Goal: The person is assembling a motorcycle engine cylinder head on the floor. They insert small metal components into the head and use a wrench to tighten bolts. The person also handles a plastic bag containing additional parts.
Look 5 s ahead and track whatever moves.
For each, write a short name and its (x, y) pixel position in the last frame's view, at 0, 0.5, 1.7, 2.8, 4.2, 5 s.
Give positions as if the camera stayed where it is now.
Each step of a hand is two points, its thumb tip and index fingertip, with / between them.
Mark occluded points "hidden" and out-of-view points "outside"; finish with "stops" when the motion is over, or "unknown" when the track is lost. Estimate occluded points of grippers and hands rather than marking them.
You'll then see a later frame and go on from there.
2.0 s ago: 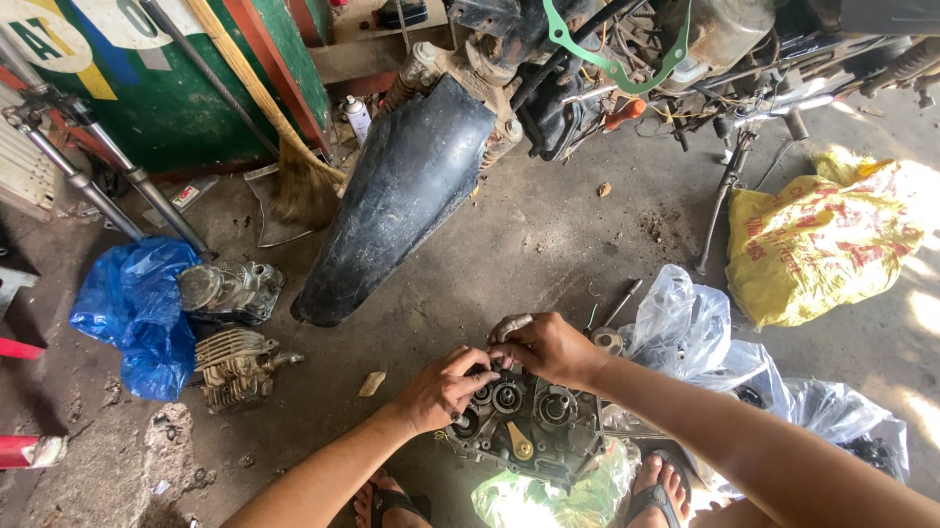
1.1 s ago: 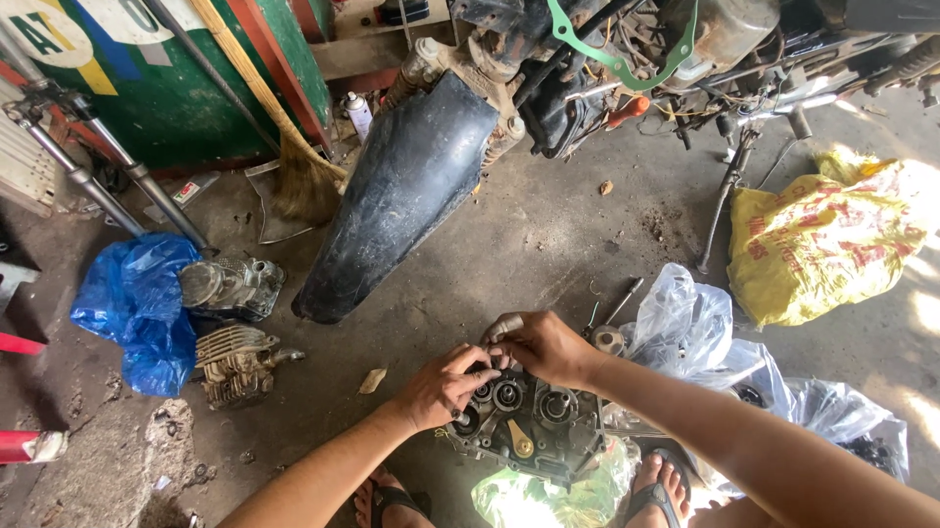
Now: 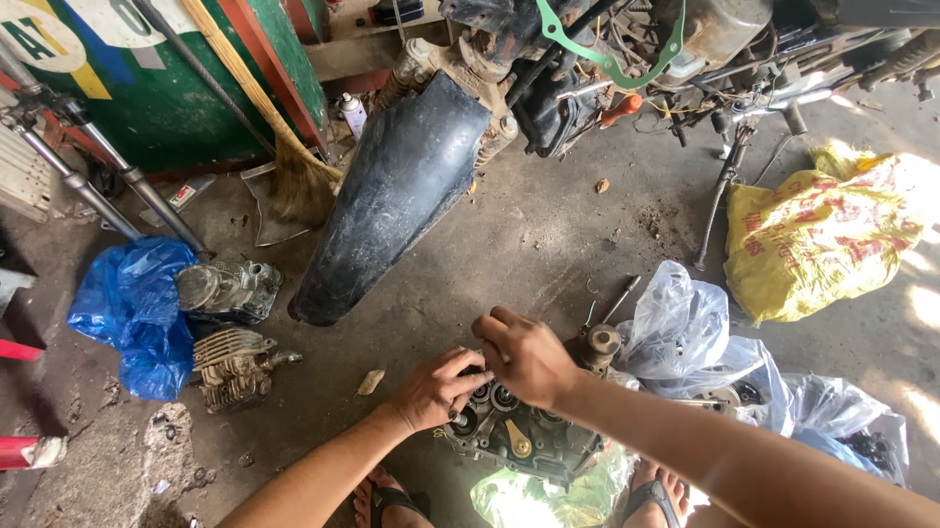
metal socket wrench: (489, 345) (484, 358) (470, 351) (732, 402) (712, 435) (778, 392)
engine crankcase with bearings and studs: (524, 412) (524, 412) (524, 412) (520, 407) (515, 374) (527, 373)
short dark metal rod: (452, 411) (450, 412) (450, 410) (449, 388) (453, 339) (473, 350)
left hand: (468, 385)/(487, 373) (486, 374)/(486, 360) (480, 369)/(479, 368) (463, 354)/(469, 370) (485, 307)/(482, 304) (481, 316)/(480, 313)
right hand: (482, 345)/(476, 340) (475, 376)/(472, 359) (462, 365)/(465, 346) (683, 433)/(660, 384) (651, 420)/(659, 405) (743, 395)/(743, 366)

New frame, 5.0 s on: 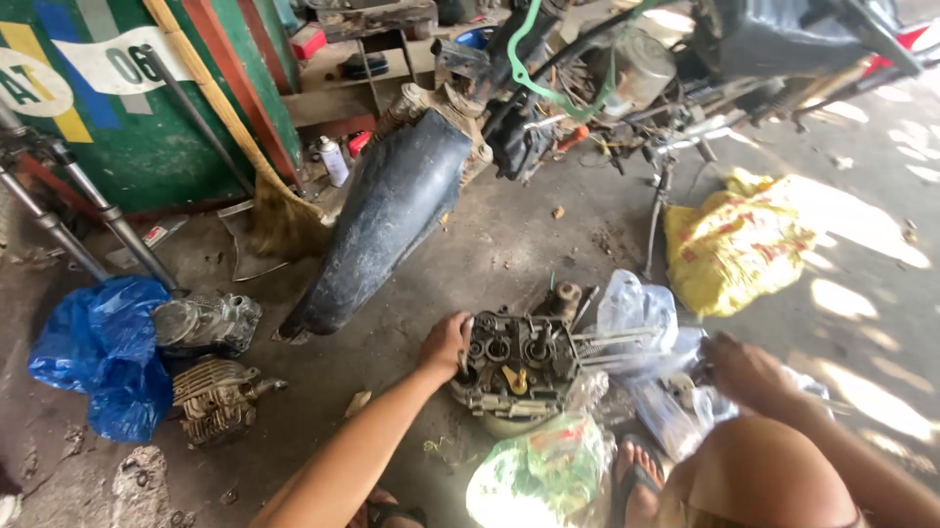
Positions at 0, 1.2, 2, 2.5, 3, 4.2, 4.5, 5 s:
metal socket wrench: (728, 364) (518, 281) (512, 281) (530, 291) (543, 298) (507, 276) (514, 281) (524, 279)
engine crankcase with bearings and studs: (515, 364) (530, 348) (527, 337) (525, 337) (527, 338) (523, 327) (522, 331) (524, 338)
short dark metal rod: (464, 349) (475, 335) (475, 333) (474, 333) (478, 334) (472, 315) stops
left hand: (470, 317)/(468, 316) (483, 326)/(483, 315) (496, 318)/(489, 315) (496, 321)/(491, 316) (497, 324)/(494, 316) (479, 311)/(468, 299) (475, 315)/(465, 307) (476, 317)/(464, 310)
right hand: (701, 370)/(698, 346) (511, 313)/(493, 320) (507, 303)/(481, 312) (526, 303)/(534, 298) (531, 302)/(540, 298) (507, 303)/(506, 279) (509, 297)/(522, 281) (511, 301)/(522, 284)

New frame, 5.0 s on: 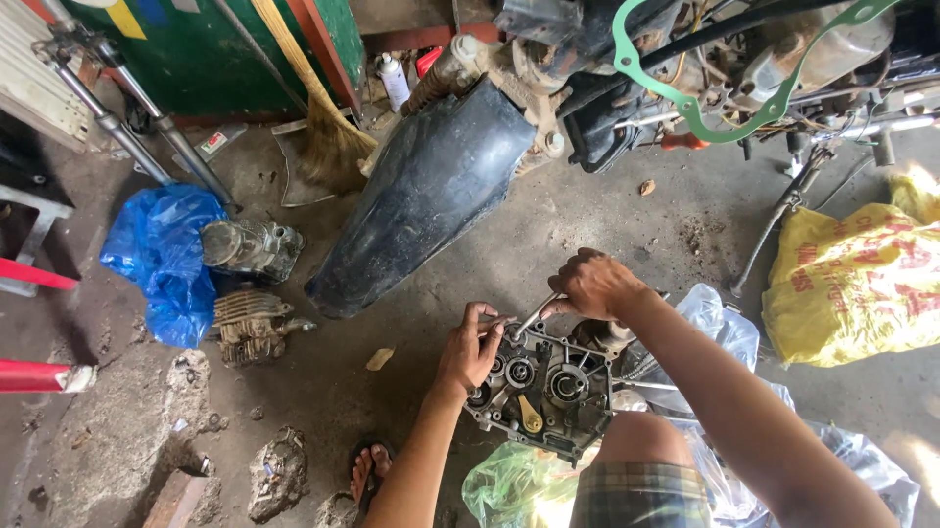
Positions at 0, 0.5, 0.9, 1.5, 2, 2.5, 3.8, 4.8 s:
metal socket wrench: (566, 290) (566, 296) (565, 296) (569, 291) (570, 297) (573, 298) (569, 347) (551, 297)
left hand: (500, 324)/(489, 312) (496, 327)/(487, 314) (494, 328)/(485, 313) (489, 327)/(484, 309) (487, 330)/(483, 308) (488, 331)/(485, 309) (513, 338)/(520, 324) (468, 353)/(476, 357)
right hand: (543, 317)/(562, 293) (539, 320)/(559, 293) (541, 315)/(569, 295) (541, 313)/(569, 294) (544, 317)/(575, 299) (545, 317)/(572, 299) (557, 356)/(572, 354) (560, 295)/(553, 291)

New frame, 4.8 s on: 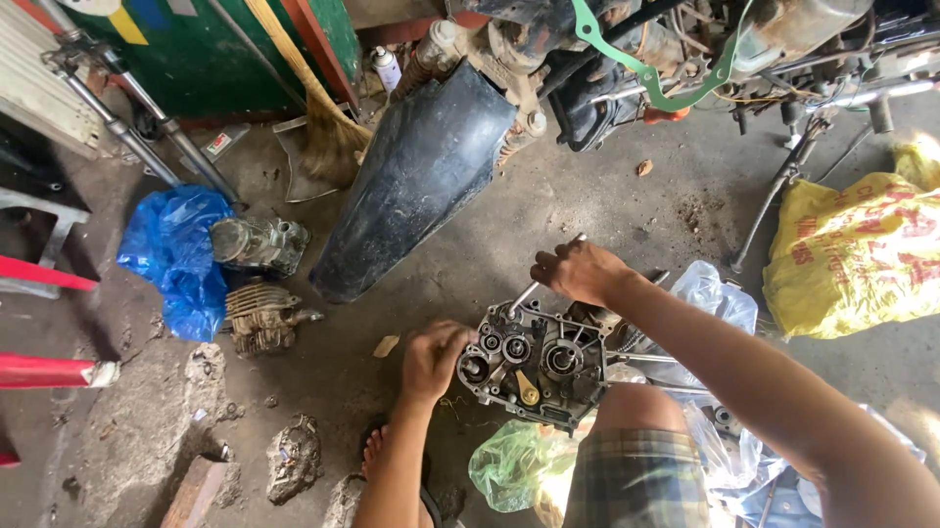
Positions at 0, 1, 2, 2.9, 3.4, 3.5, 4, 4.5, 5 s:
metal socket wrench: (545, 276) (534, 267) (531, 276) (518, 280) (495, 293) (498, 292) (524, 277) (531, 274) (502, 280)
left hand: (462, 331)/(471, 335) (464, 359)/(454, 352) (457, 378)/(462, 356) (466, 382)/(463, 352) (467, 379)/(464, 351) (469, 381)/(463, 350) (467, 382)/(469, 355) (464, 366)/(461, 346) (468, 373)/(464, 349)
right hand: (554, 274)/(547, 270) (541, 270)/(534, 265) (523, 257)/(534, 271) (517, 270)/(519, 260) (476, 307)/(478, 298) (472, 302)/(478, 302) (513, 256)/(515, 278) (526, 253)/(522, 267) (466, 287)/(488, 305)

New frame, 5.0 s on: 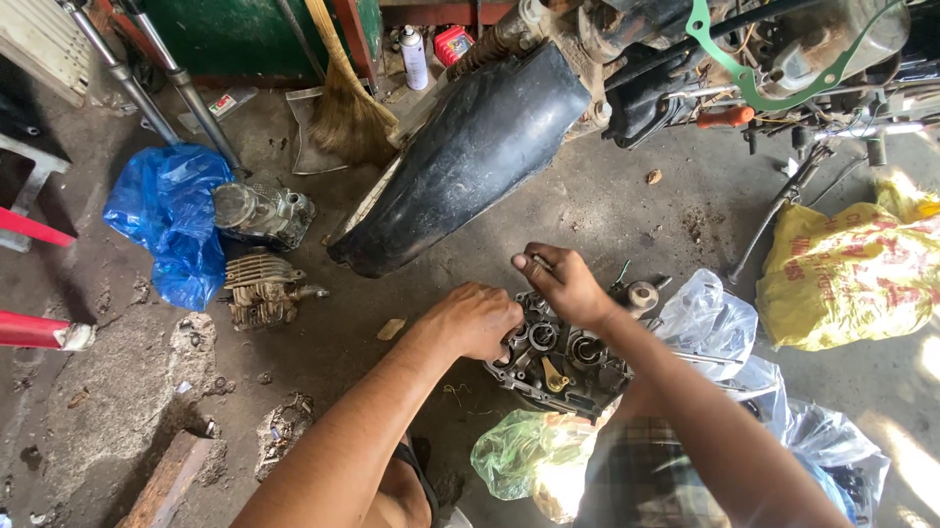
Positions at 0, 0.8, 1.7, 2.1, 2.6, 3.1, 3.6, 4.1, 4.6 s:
metal socket wrench: (543, 265) (570, 249) (549, 256) (551, 261) (541, 264) (537, 254) (557, 252) (576, 257) (530, 276)
left hand: (498, 357)/(495, 332) (498, 358)/(494, 333) (500, 359)/(502, 334) (498, 356)/(500, 334) (498, 354)/(497, 336) (496, 339)/(502, 332) (498, 343)/(506, 320) (494, 338)/(493, 326) (556, 317)/(550, 318)
right hand: (508, 269)/(526, 290) (566, 224)/(559, 252) (512, 263)/(522, 284) (520, 264)/(536, 285) (512, 271)/(533, 290) (509, 245)/(520, 259) (547, 224)/(547, 247) (569, 231)/(563, 252) (504, 284)/(518, 292)

